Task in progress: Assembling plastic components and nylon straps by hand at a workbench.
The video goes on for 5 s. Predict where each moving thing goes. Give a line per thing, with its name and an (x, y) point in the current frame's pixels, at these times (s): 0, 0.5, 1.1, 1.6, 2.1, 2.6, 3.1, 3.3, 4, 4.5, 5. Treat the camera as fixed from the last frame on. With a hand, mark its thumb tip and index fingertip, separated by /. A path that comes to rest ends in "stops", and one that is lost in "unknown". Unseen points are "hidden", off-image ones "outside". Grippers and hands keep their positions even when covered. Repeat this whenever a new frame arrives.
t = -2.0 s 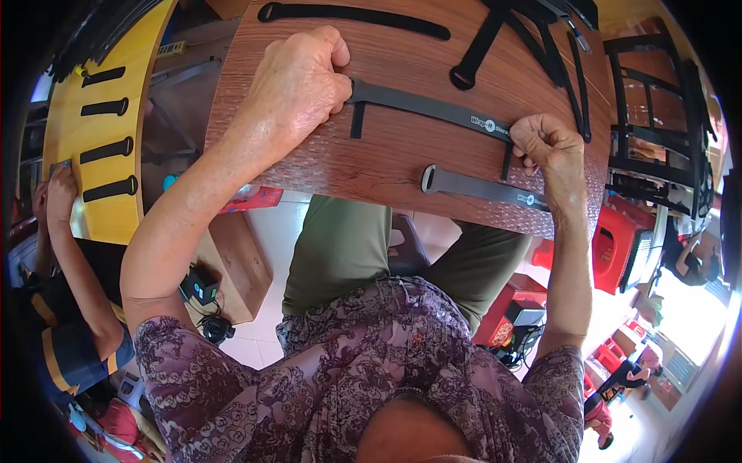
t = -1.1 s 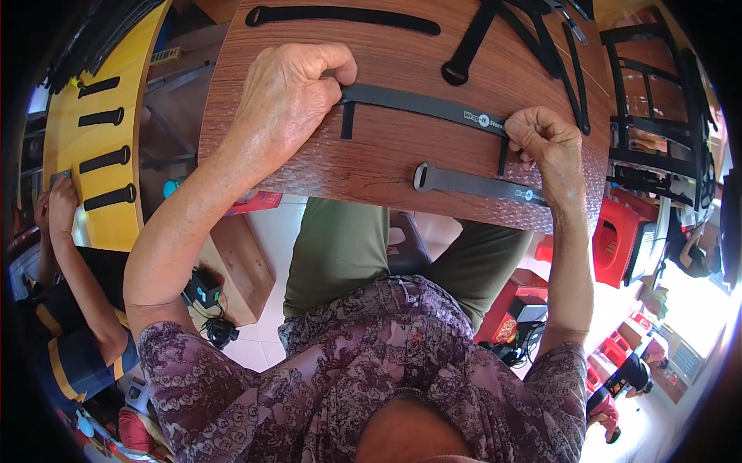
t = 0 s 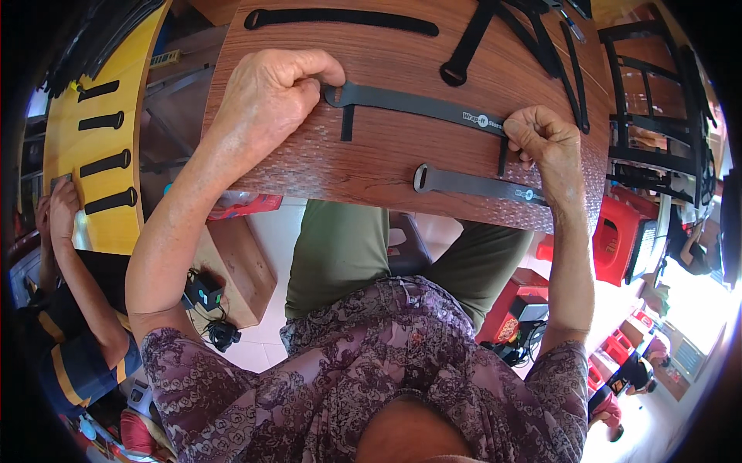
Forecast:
left hand: (313, 81)/(335, 78) (339, 101)/(356, 77) (349, 126)/(373, 98) (348, 126)/(370, 100) (352, 129)/(373, 101) (363, 130)/(372, 102) (362, 136)/(370, 100) (365, 145)/(377, 98) (364, 136)/(375, 97) (312, 93)/(337, 55) (347, 149)/(351, 78)
right hand: (508, 122)/(509, 129) (510, 125)/(512, 131) (505, 121)/(503, 122) (507, 124)/(507, 125) (510, 122)/(511, 125) (540, 118)/(539, 111) (495, 161)/(506, 131) (487, 159)/(509, 119) (477, 199)/(497, 129) (510, 163)/(514, 121) (491, 179)/(510, 125)

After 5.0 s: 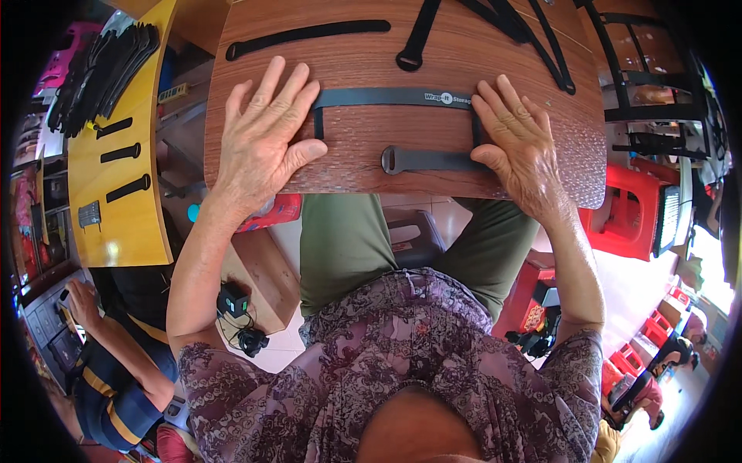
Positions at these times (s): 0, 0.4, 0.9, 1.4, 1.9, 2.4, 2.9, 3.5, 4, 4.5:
grey hook-and-loop strap with white logo: (454, 161) (454, 161) (454, 161) (466, 161) (442, 144) (400, 125) (394, 114) (397, 112) stops
left hand: (324, 147)/(317, 85) (302, 127)/(308, 90) (351, 143)/(340, 133) (377, 165)/(363, 164) (348, 151)/(343, 133) (300, 126)/(300, 119) (297, 114)/(299, 111) (300, 112)/(303, 106) (295, 112)/(298, 106) (294, 109)/(296, 104)
right hand: (469, 153)/(482, 98) (471, 150)/(482, 100) (552, 147)/(555, 135) (531, 169)/(536, 163) (516, 165)/(517, 158) (496, 134)/(497, 130) (489, 121)/(488, 117) (488, 117)/(487, 114) (484, 114)/(483, 115) (481, 112)/(481, 116)

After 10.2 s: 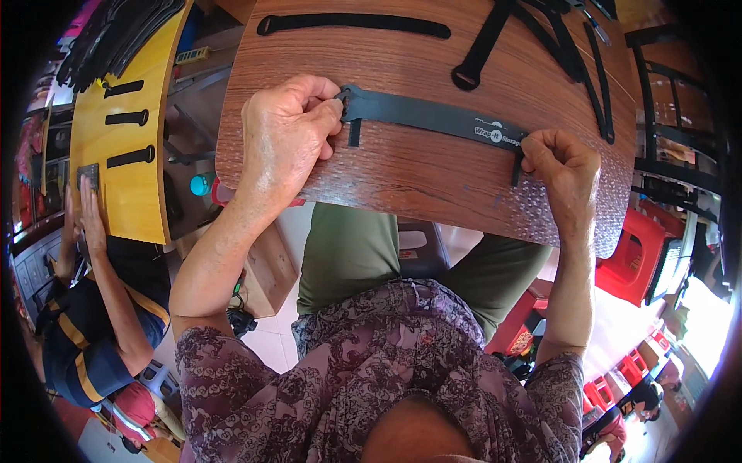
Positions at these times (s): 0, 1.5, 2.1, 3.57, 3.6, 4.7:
left hand: (336, 103)/(343, 103) (340, 103)/(337, 94) (333, 102)/(339, 92) (329, 98)/(337, 92) (330, 98)/(338, 92) (382, 177)/(385, 114)
right hand: (529, 142)/(528, 144) (529, 143)/(526, 144) (526, 139)/(524, 141) (526, 139)/(529, 141) (527, 139)/(529, 141) (450, 204)/(487, 140)

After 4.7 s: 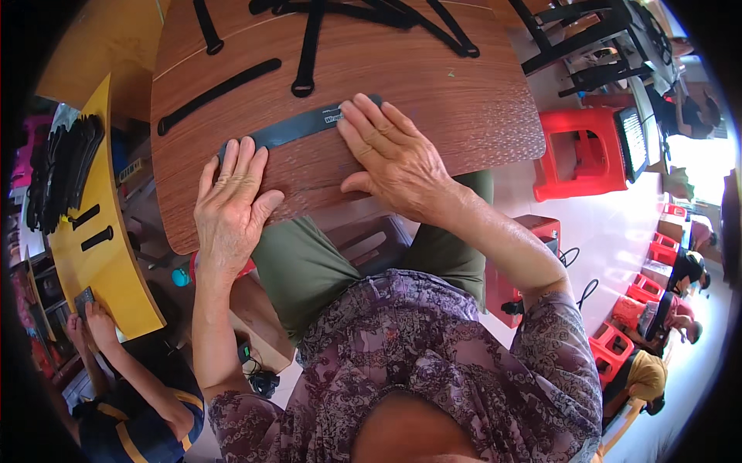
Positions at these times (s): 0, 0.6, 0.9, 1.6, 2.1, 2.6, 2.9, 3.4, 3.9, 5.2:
grey hook-and-loop strap with black back: (216, 90) (216, 90) (216, 90) (224, 89) (226, 89) (233, 84) (266, 111) (306, 155) (304, 139) (306, 138)
left hand: (282, 196)/(262, 149) (497, 303)/(499, 255) (545, 319)/(538, 289) (177, 130)/(169, 111) (182, 124)/(173, 106) (168, 124)/(171, 122) (188, 147)/(193, 141) (224, 180)/(229, 182) (223, 159)/(228, 166) (221, 159)/(223, 171)

